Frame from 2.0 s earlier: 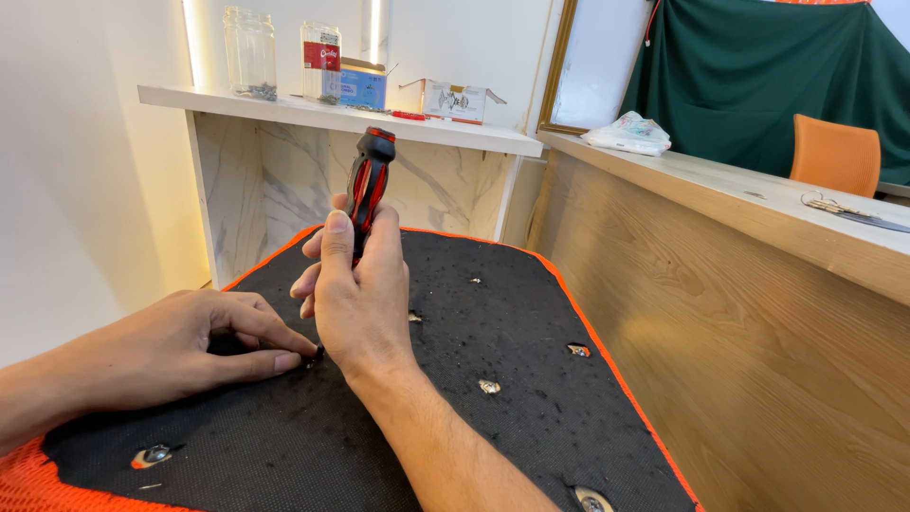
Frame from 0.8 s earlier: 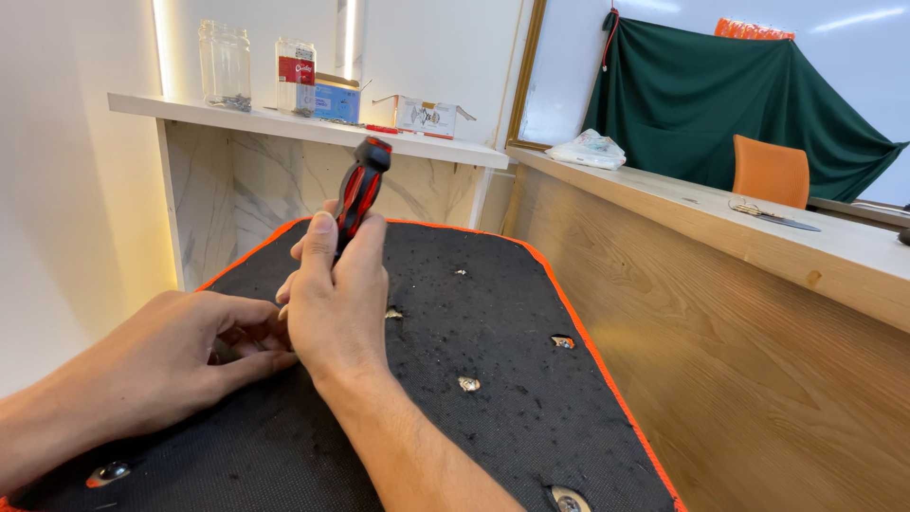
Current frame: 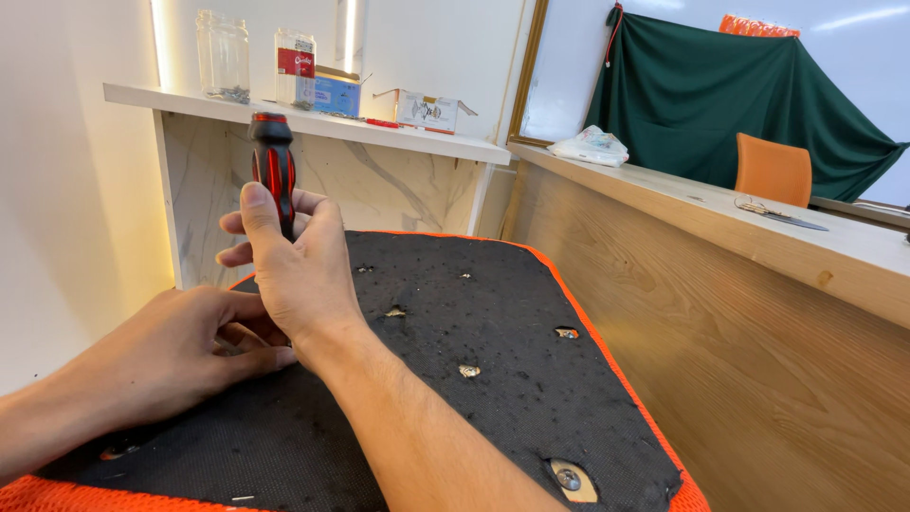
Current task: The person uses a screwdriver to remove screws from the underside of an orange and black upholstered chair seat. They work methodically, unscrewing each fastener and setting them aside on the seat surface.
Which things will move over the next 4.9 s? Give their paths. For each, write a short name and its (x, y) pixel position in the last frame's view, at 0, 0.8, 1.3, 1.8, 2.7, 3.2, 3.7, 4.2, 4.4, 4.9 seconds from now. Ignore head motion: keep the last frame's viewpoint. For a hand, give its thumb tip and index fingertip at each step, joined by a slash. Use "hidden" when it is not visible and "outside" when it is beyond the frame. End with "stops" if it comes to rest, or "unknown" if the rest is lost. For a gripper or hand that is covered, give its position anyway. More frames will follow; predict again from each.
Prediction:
red and black screwdriver: (282, 216) (326, 227) (337, 238) (342, 240) (342, 234) (346, 241) (357, 248) (352, 247) (335, 236) (336, 239)
left hand: (293, 354)/(289, 342) (299, 362)/(299, 349) (308, 357)/(303, 335) (323, 335)/(315, 307) (306, 349)/(301, 346) (302, 360)/(299, 346) (301, 361)/(299, 347) (298, 362)/(300, 345) (294, 367)/(300, 341) (294, 364)/(297, 338)
right hand: (257, 194)/(272, 205) (314, 205)/(314, 219) (357, 205)/(320, 207) (374, 209)/(331, 214) (320, 205)/(330, 229) (327, 216)/(340, 227) (354, 206)/(338, 222) (363, 203)/(337, 220) (337, 204)/(316, 216) (328, 207)/(326, 225)

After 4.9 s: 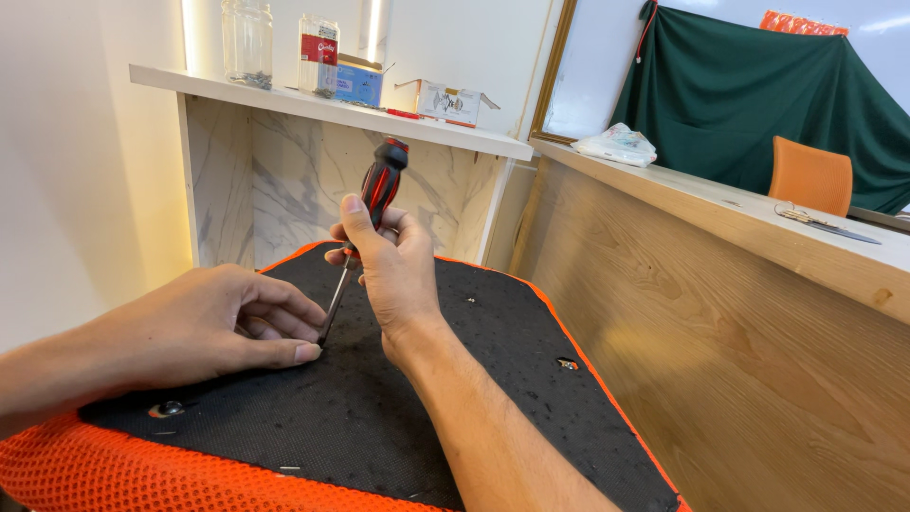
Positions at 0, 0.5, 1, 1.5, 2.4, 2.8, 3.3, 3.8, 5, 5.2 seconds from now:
red and black screwdriver: (363, 232) (362, 229) (376, 239) (372, 241) (375, 237) (385, 238) (376, 237) (373, 233) (385, 244) (370, 232)
right hand: (358, 199)/(353, 217) (355, 200)/(355, 210) (380, 201)/(353, 215) (394, 196)/(353, 213) (399, 194)/(364, 198) (409, 193)/(379, 202) (409, 192)/(368, 200) (394, 197)/(368, 196) (392, 198)/(379, 205) (378, 189)/(359, 205)

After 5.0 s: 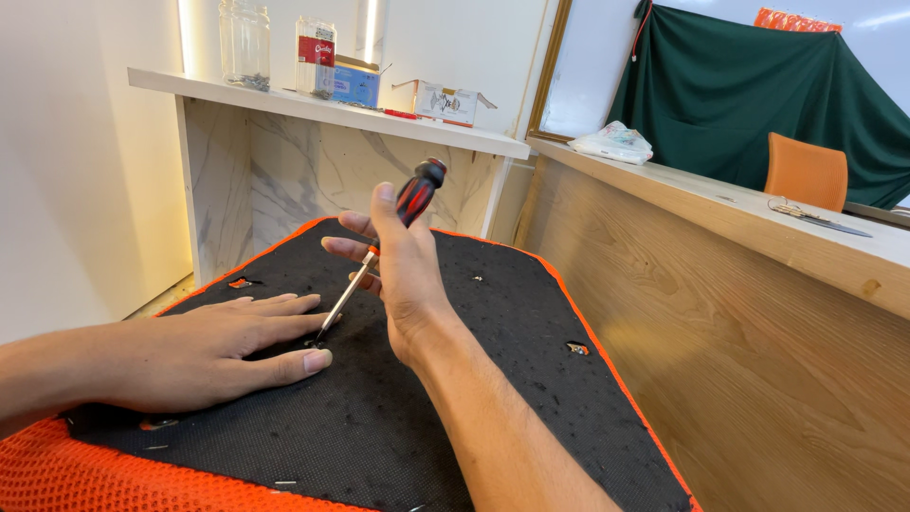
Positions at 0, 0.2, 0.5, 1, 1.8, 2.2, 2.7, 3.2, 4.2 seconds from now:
red and black screwdriver: (384, 240) (369, 229) (372, 234) (369, 231) (375, 235) (388, 239) (378, 237) (367, 227) (384, 237)
right hand: (390, 194)/(378, 202) (376, 185)/(357, 202) (399, 195)/(366, 199) (387, 187)/(356, 200) (397, 192)/(365, 204) (401, 196)/(375, 205) (399, 197)/(372, 200) (379, 188)/(358, 204) (364, 196)/(365, 211)

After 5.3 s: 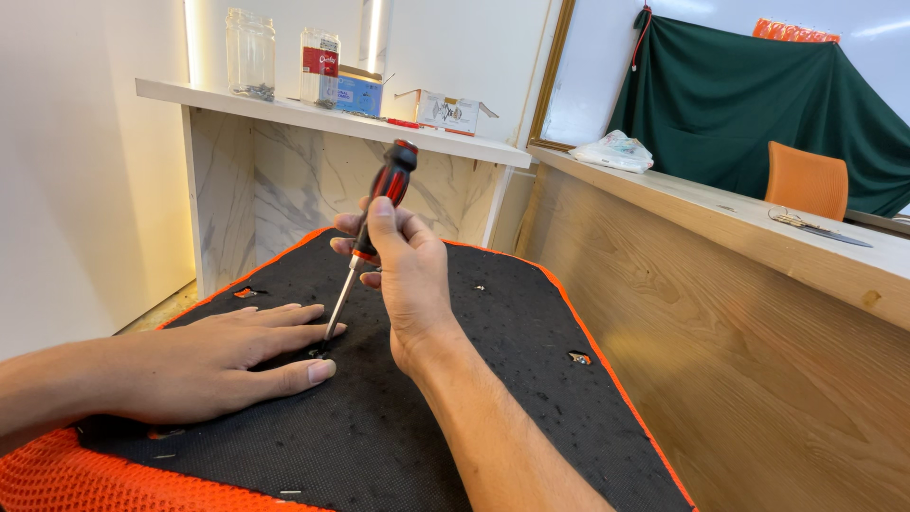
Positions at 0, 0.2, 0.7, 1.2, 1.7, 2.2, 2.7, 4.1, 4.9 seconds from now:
red and black screwdriver: (368, 236) (390, 253) (386, 248) (358, 250) (385, 242) (380, 239) (385, 239) (389, 245) (392, 246)
left hand: (317, 372)/(325, 330) (317, 373)/(325, 329) (316, 373)/(325, 329) (316, 370)/(330, 332) (318, 353)/(319, 334) (325, 350)/(316, 343) (330, 355)/(320, 346) (329, 355)/(323, 338) (322, 356)/(323, 328)
right hand: (382, 198)/(359, 206) (380, 208)/(363, 218) (400, 204)/(372, 216) (385, 205)/(349, 215) (403, 204)/(382, 210) (397, 204)/(375, 204) (400, 201)/(370, 207) (394, 206)/(373, 209) (377, 205)/(360, 215)

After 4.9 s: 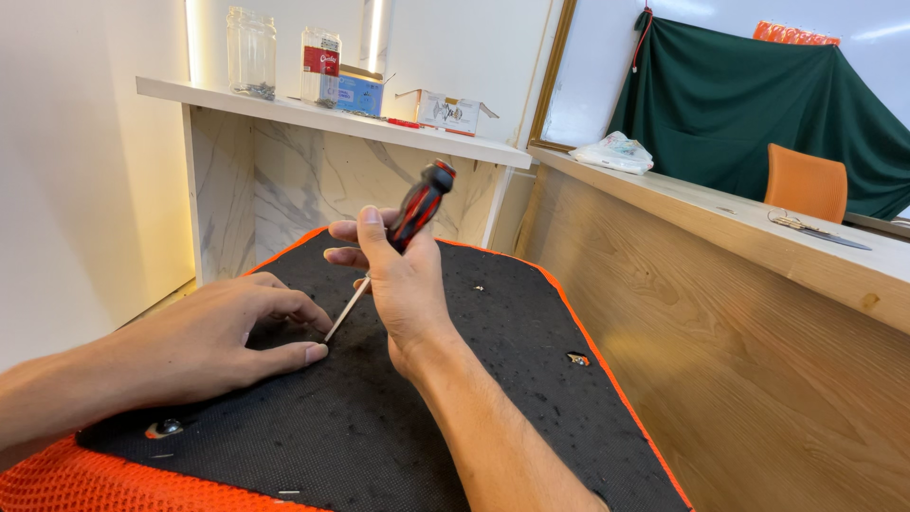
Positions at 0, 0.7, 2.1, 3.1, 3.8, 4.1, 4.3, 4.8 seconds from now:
red and black screwdriver: (390, 246) (370, 233) (382, 235) (399, 245) (383, 238) (388, 245) (404, 260) (383, 244)
right hand: (374, 205)/(358, 215) (372, 201)/(357, 203) (372, 202)/(370, 210) (410, 217)/(384, 222) (385, 202)/(372, 209) (405, 214)/(379, 210) (400, 219)/(385, 227) (395, 224)/(372, 227)

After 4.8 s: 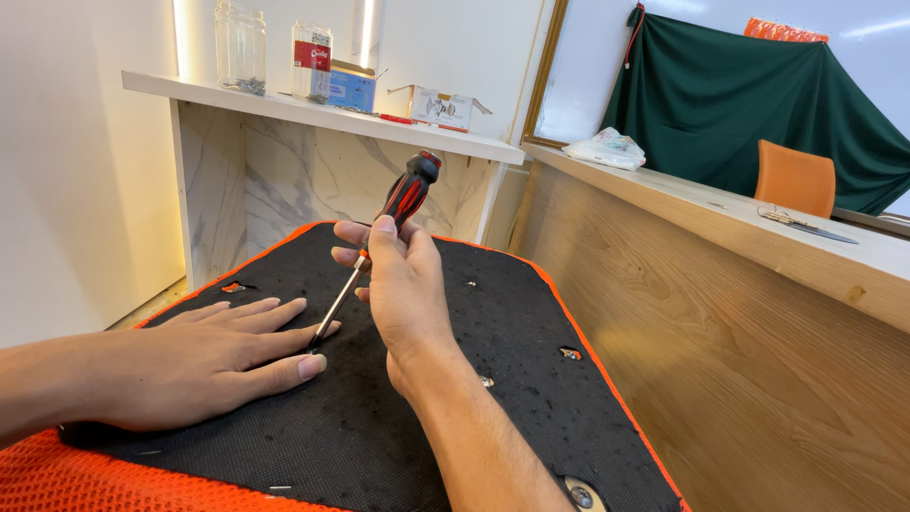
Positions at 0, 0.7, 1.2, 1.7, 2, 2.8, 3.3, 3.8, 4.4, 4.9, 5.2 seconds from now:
red and black screwdriver: (377, 239) (384, 245) (368, 235) (369, 235) (375, 238) (378, 241) (359, 232) (368, 235) (380, 240) (365, 232) (372, 240)
left hand: (304, 368)/(314, 326) (301, 370)/(312, 323) (300, 368)/(314, 326) (305, 368)/(317, 325) (301, 371)/(315, 328) (299, 372)/(312, 325) (304, 373)/(315, 327) (287, 376)/(323, 342) (283, 375)/(321, 341) stops
right hand: (389, 219)/(366, 222) (378, 206)/(370, 223) (379, 211)/(352, 211) (376, 203)/(355, 211) (392, 209)/(366, 212) (396, 205)/(376, 207) (374, 199)/(355, 213) (365, 196)/(366, 212) (399, 203)/(370, 206) (380, 198)/(356, 202) (404, 202)/(372, 207)

